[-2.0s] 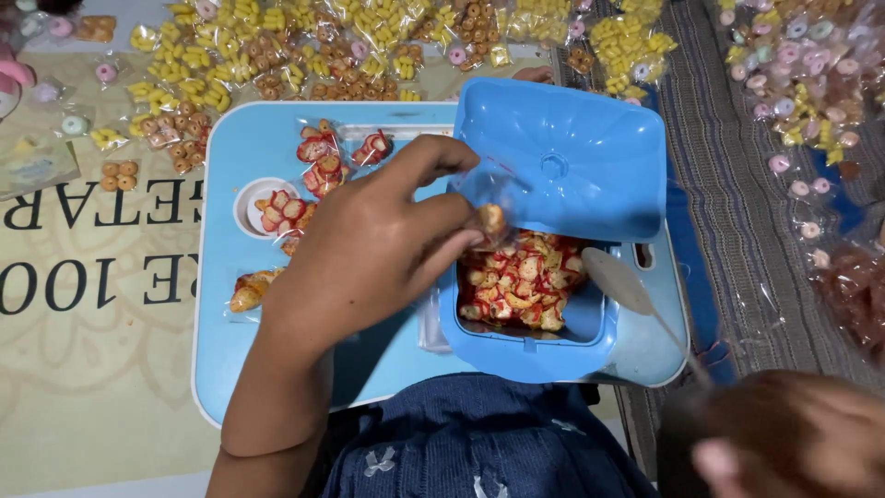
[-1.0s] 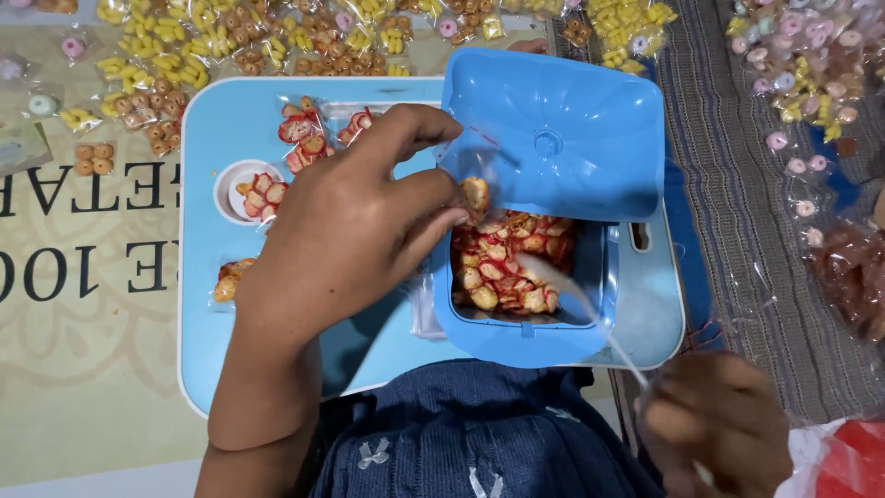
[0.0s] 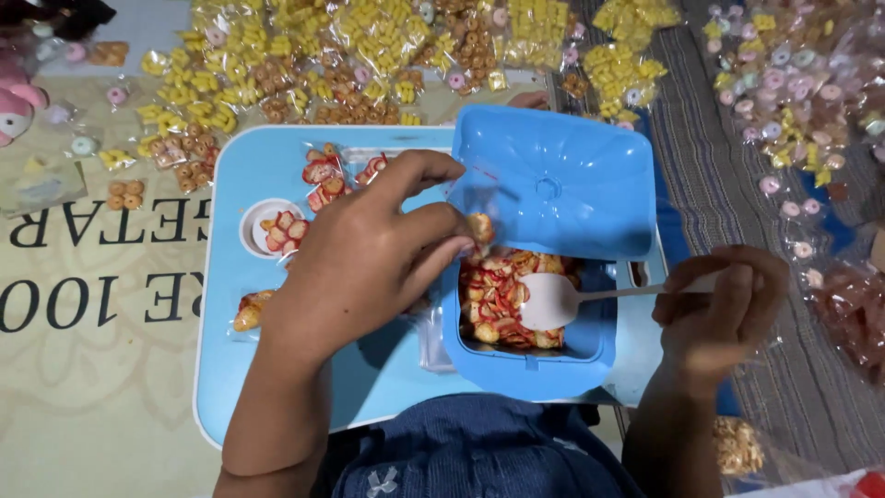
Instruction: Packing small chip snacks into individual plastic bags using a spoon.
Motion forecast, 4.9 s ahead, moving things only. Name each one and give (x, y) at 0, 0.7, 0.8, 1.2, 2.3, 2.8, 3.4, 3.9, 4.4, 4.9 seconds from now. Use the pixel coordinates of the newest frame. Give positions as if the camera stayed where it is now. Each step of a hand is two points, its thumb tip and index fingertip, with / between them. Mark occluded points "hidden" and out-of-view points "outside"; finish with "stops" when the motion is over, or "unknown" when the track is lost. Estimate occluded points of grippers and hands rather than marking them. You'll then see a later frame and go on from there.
white plastic spoon: (602, 295) (627, 297) (627, 297) (627, 297) (627, 297) (627, 297) (627, 297) (586, 291) (613, 286) (619, 289)
small clear bag of red-edged chips: (478, 216) (477, 196) (467, 195) (470, 202) (473, 195) (483, 199) (485, 194) (478, 187) (478, 192) (479, 202)
left hand: (460, 236)/(451, 235) (455, 233)/(452, 222) (450, 225)/(447, 214) (453, 243)/(450, 229) (454, 228)/(445, 221) (465, 231)/(457, 228) (473, 224)/(460, 218) (471, 215)/(460, 211) (470, 210)/(462, 202) (468, 214)/(461, 210)
right hand: (745, 269)/(726, 249) (763, 361)/(720, 300) outside outside unknown

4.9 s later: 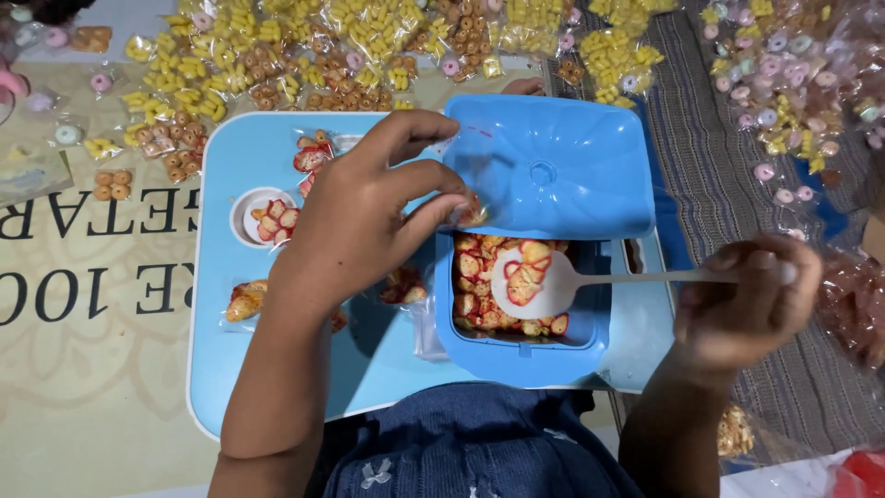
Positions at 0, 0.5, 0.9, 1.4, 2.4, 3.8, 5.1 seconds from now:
white plastic spoon: (615, 278) (648, 274) (675, 271) (652, 303) (583, 274) stops
small clear bag of red-edged chips: (474, 191) (496, 250) (511, 234) (492, 242) (504, 235) (507, 209) (510, 252)
left hand: (463, 203)/(456, 199) (492, 264)/(489, 265) (498, 252)/(486, 250) (471, 265)/(472, 267) (491, 267)/(477, 262) (515, 242)/(522, 171) (479, 265)/(483, 247)

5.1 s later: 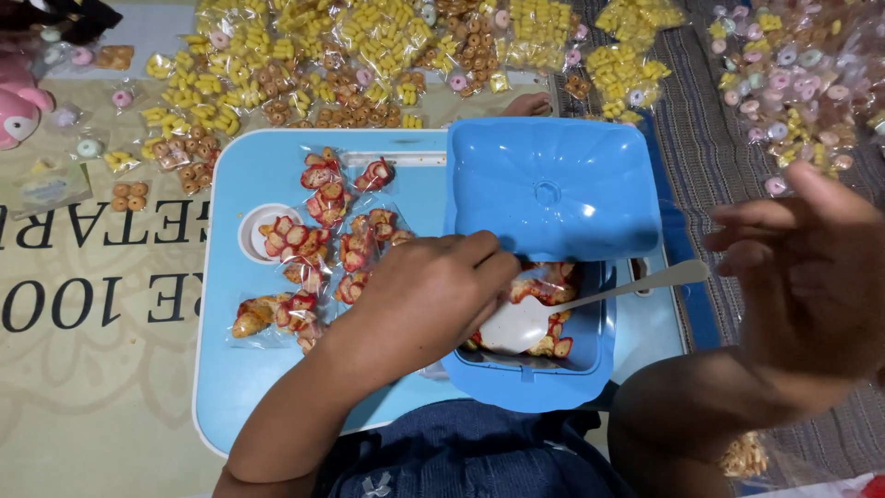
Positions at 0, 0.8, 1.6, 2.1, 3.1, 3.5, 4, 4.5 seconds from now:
small clear bag of red-edged chips: (517, 273) (504, 237) (533, 236) (533, 241) (532, 254) (541, 282) stops
left hand: (487, 285)/(490, 267) (519, 258)/(531, 216) (544, 259)/(555, 192) (513, 227)/(515, 225) (524, 235)/(541, 199) (527, 272)/(548, 260) (531, 268)/(546, 254) (526, 276)/(533, 271)
right hand: (738, 231)/(799, 174) (643, 275)/(680, 194) (575, 229)/(590, 222) (580, 235)/(593, 233) (585, 219)/(618, 212) (551, 238)/(546, 230) (555, 247)/(566, 254) (538, 249)/(539, 242)

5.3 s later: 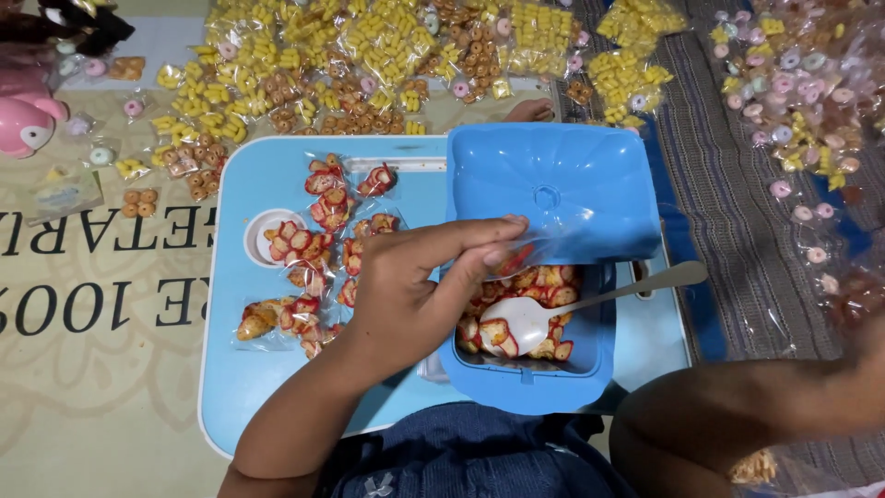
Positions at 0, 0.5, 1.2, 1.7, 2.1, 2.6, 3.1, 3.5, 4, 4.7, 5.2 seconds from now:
small clear bag of red-edged chips: (514, 255) (512, 252) (515, 261) (520, 289) (524, 264) (525, 270) (547, 267) (535, 280) (532, 275) (541, 286) (548, 287)
left hand: (502, 255)/(514, 225) (501, 245)/(511, 220) (502, 248)/(519, 231) (519, 264)/(538, 245) (507, 250)/(526, 228) (517, 261)/(523, 248) (524, 265)/(527, 260) (503, 270)/(517, 250) (496, 266)/(518, 246) (493, 283)/(513, 292) (501, 298)/(515, 295)

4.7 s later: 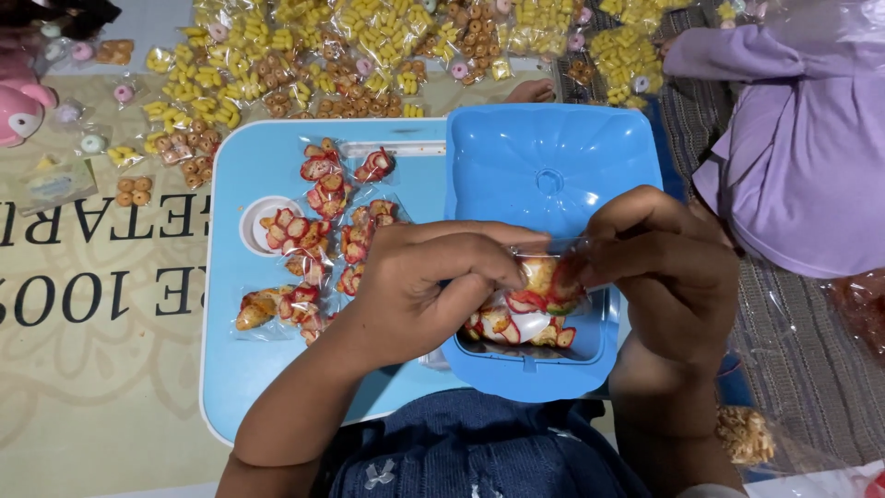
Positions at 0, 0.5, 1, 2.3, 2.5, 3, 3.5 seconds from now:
small clear bag of red-edged chips: (542, 281) (549, 281) (550, 284) (549, 269) (550, 266) (530, 257) (541, 243)
left hand: (494, 278)/(514, 286) (502, 292)/(515, 289) (531, 307)/(516, 294) (545, 298)/(553, 234) (542, 293)/(554, 233) (526, 272)/(533, 208) (505, 271)/(529, 234)
right hand: (610, 277)/(592, 290) (597, 295)/(593, 273) (590, 286)/(633, 250) (550, 302)/(577, 247) (540, 316)/(567, 242) (542, 301)/(566, 207) (541, 309)/(574, 206)

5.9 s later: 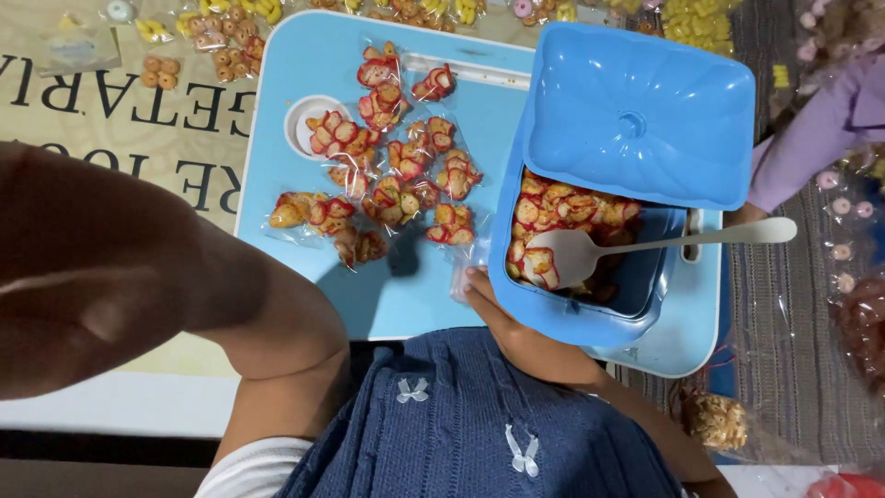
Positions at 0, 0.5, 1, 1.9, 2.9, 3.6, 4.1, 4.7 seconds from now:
blue lidded container of chips: (611, 191) (615, 203) (625, 196) (628, 189) (626, 177) (626, 187) (630, 172) (628, 178)
left hand: outside/(1, 309) outside/(44, 277) outside/(53, 272) (79, 334)/(72, 224) (53, 396)/(165, 234) (106, 370)/(175, 251) (73, 359)/(167, 216) (61, 345)/(48, 257)
right hand: (495, 309)/(469, 281) (491, 321)/(467, 292) (516, 303)/(495, 262) (504, 289)/(487, 260) (508, 279)/(496, 260) (511, 283)/(505, 269) (507, 286)/(506, 280) (509, 295)/(502, 276)

